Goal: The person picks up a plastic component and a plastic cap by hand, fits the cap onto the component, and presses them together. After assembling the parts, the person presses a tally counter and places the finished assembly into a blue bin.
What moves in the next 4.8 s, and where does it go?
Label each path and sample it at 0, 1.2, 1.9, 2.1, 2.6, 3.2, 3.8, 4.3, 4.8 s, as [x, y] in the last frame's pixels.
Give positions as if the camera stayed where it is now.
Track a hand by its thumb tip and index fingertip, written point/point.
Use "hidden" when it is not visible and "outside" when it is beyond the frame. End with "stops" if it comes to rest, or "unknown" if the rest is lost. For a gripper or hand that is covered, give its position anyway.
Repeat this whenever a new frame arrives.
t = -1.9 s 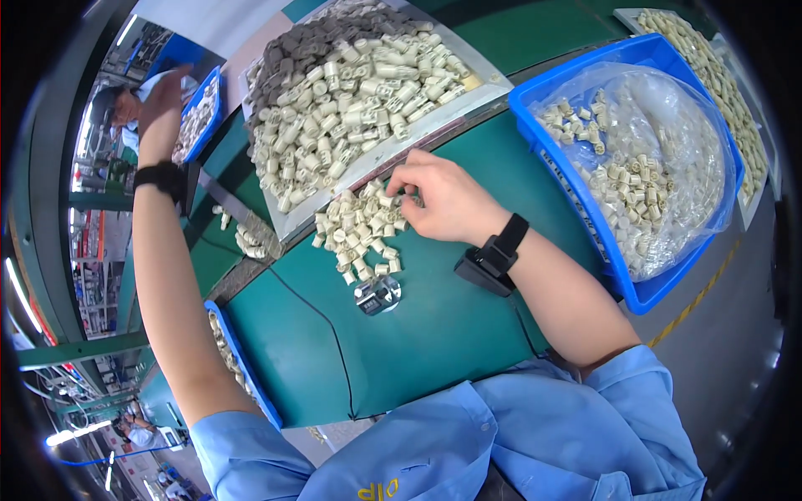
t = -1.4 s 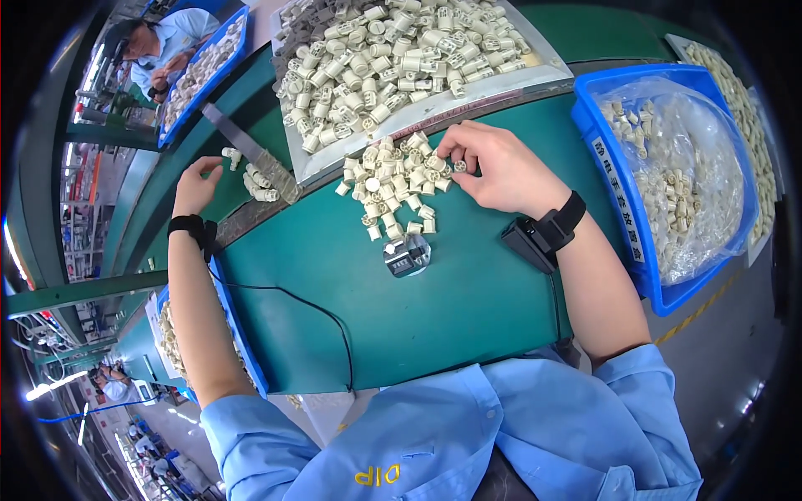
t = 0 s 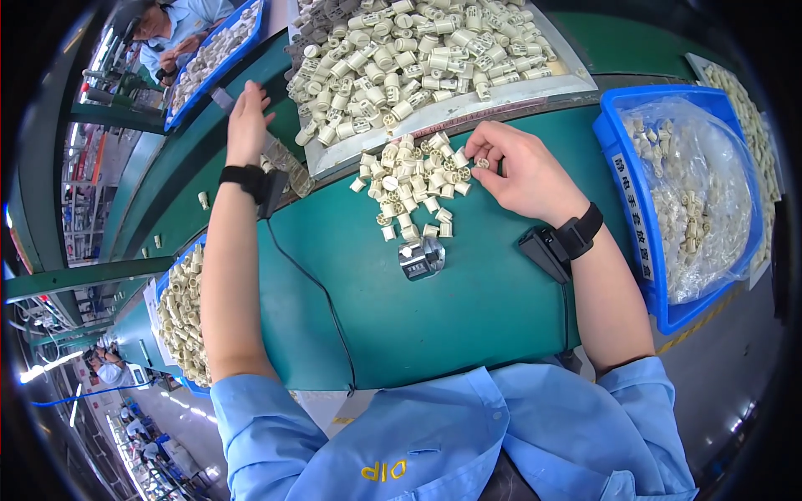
cream cylindrical plastic component: hidden hidden [221, 149] [211, 130] [357, 260] [383, 268] [381, 273] [383, 260] [395, 266]
small cream plastic cap: [482, 163] [479, 164] [462, 150] [475, 144] [396, 259] [401, 264] stops
left hand: [254, 83]/[261, 85] [211, 118]/[214, 119] [223, 145]/[217, 140] [220, 139]/[214, 130] [378, 265]/[360, 244] [388, 269]/[370, 248] [385, 268]/[369, 253] [385, 259]/[371, 246] [379, 260]/[380, 249]
right hand: [481, 171]/[476, 156] [477, 173]/[475, 161] [460, 160]/[465, 147] [470, 156]/[475, 141] [414, 257]/[396, 245] [417, 275]/[406, 251] stops

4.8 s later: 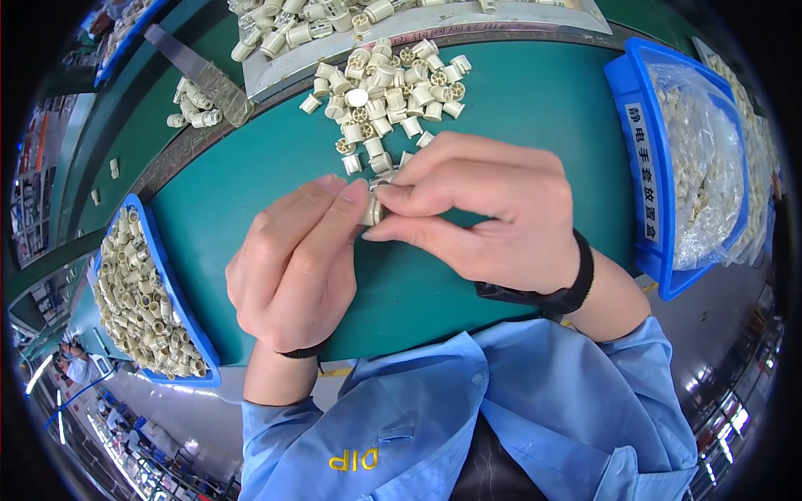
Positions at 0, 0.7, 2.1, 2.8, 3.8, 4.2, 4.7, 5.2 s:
cream cylindrical plastic component: [367, 209] [273, 161] hidden [189, 177] [296, 255] hidden hidden hidden
small cream plastic cap: [377, 208] [255, 147] hidden hidden [299, 260] hidden hidden hidden
cream cylindrical plastic component: hidden hidden [129, 136] [232, 128] [353, 219] [341, 229] [357, 228] [353, 213]
small cream plastic cap: [460, 64] [460, 64] [488, 54] [468, 76] [397, 227] [384, 233] [386, 230] [377, 215]
left hand: [343, 202]/[348, 185] [251, 157]/[265, 116] [154, 114]/[159, 122] [248, 132]/[229, 111] [377, 223]/[344, 192] [353, 243]/[354, 202] [351, 219]/[376, 224] [362, 210]/[363, 208]
right hand: [394, 223]/[392, 190] [444, 165]/[390, 168] [476, 58]/[475, 46] [460, 88]/[458, 68] [412, 240]/[397, 207] [411, 240]/[396, 212] [424, 224]/[408, 212] [416, 226]/[399, 204]

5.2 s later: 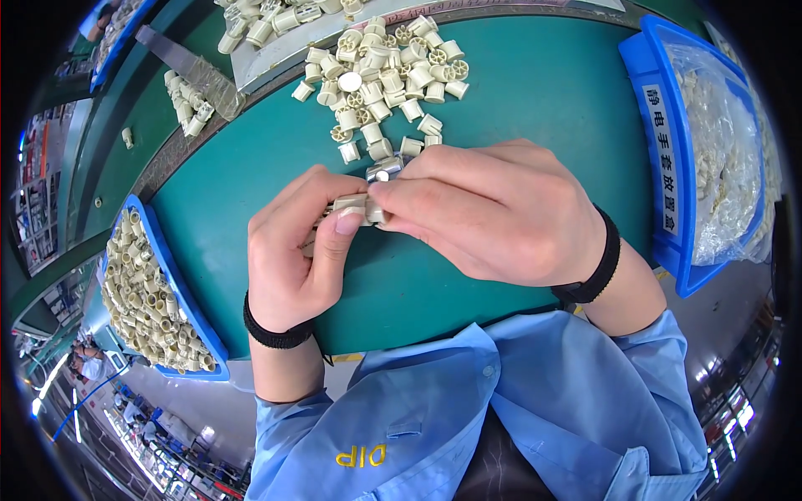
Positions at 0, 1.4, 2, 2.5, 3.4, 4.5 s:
cream cylindrical plastic component: [350, 207] [260, 216] hidden hidden [300, 235] [295, 238]
small cream plastic cap: [457, 89] hidden [461, 86] [459, 86] [457, 86] [397, 180]
left hand: [358, 204]/[362, 200] [237, 177]/[248, 142] [180, 125]/[182, 120] [183, 112]/[174, 123] [368, 198]/[355, 172] [363, 193]/[347, 165]
right hand: [419, 219]/[399, 197] [447, 148]/[399, 154] [471, 100]/[469, 81] [464, 94]/[460, 73] [460, 103]/[460, 80] [412, 194]/[399, 159]

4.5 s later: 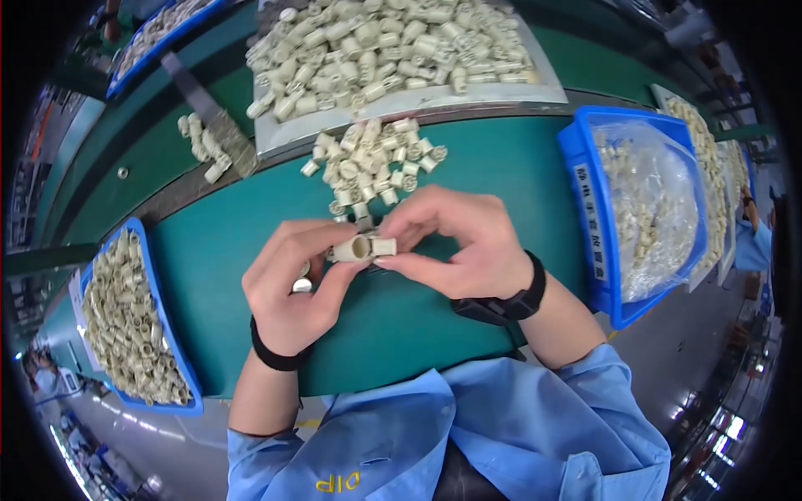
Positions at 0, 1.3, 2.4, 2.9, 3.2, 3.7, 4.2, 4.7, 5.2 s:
cream cylindrical plastic component: [351, 249] [351, 256] [263, 284] [188, 238] [202, 235] [230, 229] [262, 223] hidden hidden
cream cylindrical plastic component: hidden hidden hidden hidden hidden hidden [298, 194] [275, 242] [262, 255]
small cream plastic cap: [437, 154] [437, 154] [437, 154] [439, 151] [436, 150] [429, 147] [421, 143] [370, 229] [368, 223]
left hand: [354, 256]/[348, 234] [348, 255]/[351, 236] [233, 221]/[243, 269] [189, 193]/[207, 181] [160, 171]/[158, 167] [163, 164]/[155, 175] [295, 207]/[278, 199] [273, 240]/[264, 224] [263, 253]/[267, 239]
right hand: [391, 258]/[386, 233] [386, 269]/[384, 239] [416, 226]/[380, 221] [447, 161]/[445, 143] [425, 157]/[428, 147] [434, 144]/[440, 134] [422, 158]/[421, 137] [373, 246]/[368, 224] [375, 233]/[363, 216]

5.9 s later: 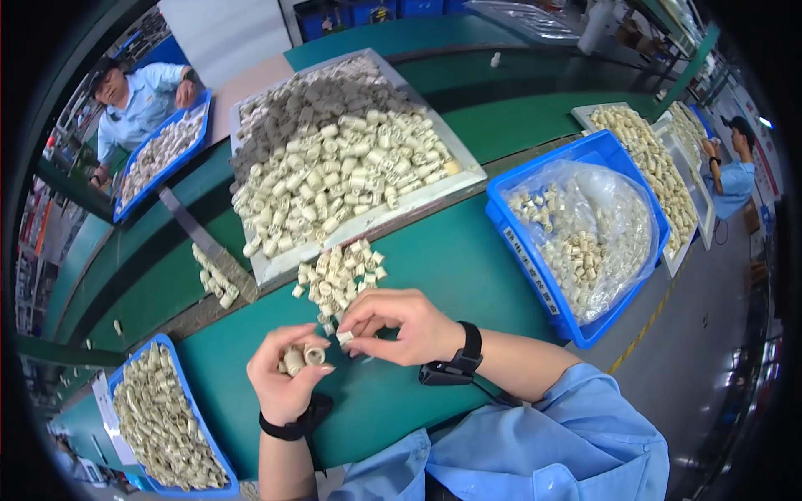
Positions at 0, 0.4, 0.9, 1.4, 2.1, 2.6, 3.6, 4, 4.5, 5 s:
cream cylindrical plastic component: [293, 362] [303, 360] [307, 375] [298, 373] [303, 370] [302, 371] [311, 381] [302, 382] [287, 383] [284, 377]
cream cylindrical plastic component: [315, 356] [325, 353] [329, 365] [320, 365] [324, 366] [322, 357] [335, 362] [326, 371] [258, 355] [279, 365]
small cream plastic cap: [345, 338] [350, 354] [344, 362] [349, 359] [351, 362] [345, 353] [350, 356] [345, 367] [310, 366] [282, 365]
left hand: [324, 353]/[310, 331] [345, 360]/[315, 342] [351, 375]/[318, 353] [328, 375]/[317, 352] [318, 375]/[328, 348] [334, 367]/[325, 342] [345, 364]/[329, 342] [343, 378]/[322, 356] [239, 364]/[265, 337] [243, 325]/[273, 349]
right hand: [358, 342]/[345, 329] [363, 361]/[348, 339] [362, 369]/[350, 352] [362, 368]/[352, 347] [364, 374]/[355, 349] [359, 362]/[351, 342] [355, 357]/[352, 349] [361, 357]/[348, 353] [384, 324]/[353, 330] [381, 313]/[358, 318]

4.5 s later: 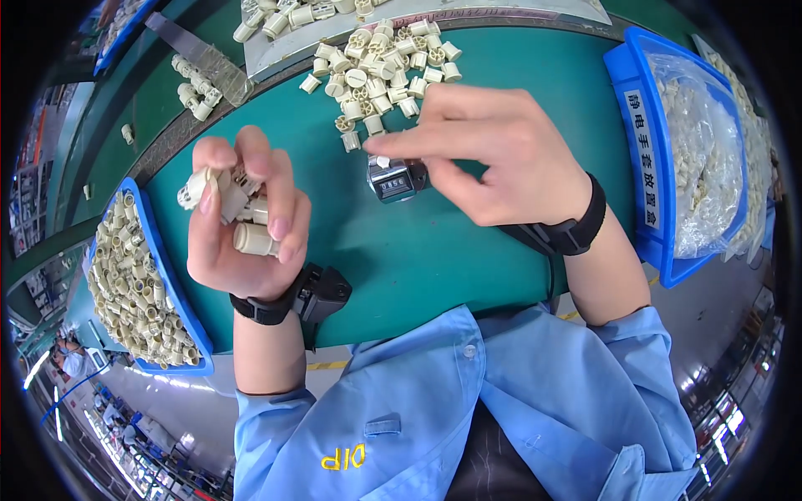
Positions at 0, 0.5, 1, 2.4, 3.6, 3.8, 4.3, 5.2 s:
cream cylindrical plastic component: [207, 189] [254, 203] [240, 157] hidden hidden hidden hidden hidden
small cream plastic cap: [304, 207] [257, 203] hidden hidden hidden hidden hidden hidden
cream cylindrical plastic component: hidden hidden hidden [261, 131] [344, 182] [341, 191] [336, 197] [354, 191]
small cream plastic cap: hidden hidden hidden [478, 50] [389, 187] [386, 183] [400, 196] [386, 192]
left hand: [174, 211]/[223, 152] [202, 139]/[244, 176] [217, 102]/[241, 101] [291, 123]/[282, 90] [372, 188]/[347, 142] [387, 193]/[361, 149] [348, 203]/[327, 164] [378, 191]/[367, 158]
right hand: [444, 149]/[392, 147] [441, 131]/[403, 130] [472, 73]/[455, 43] [482, 55]/[471, 33] [402, 195]/[391, 165] [393, 194]/[384, 169] [410, 203]/[403, 163] [405, 197]/[396, 170]

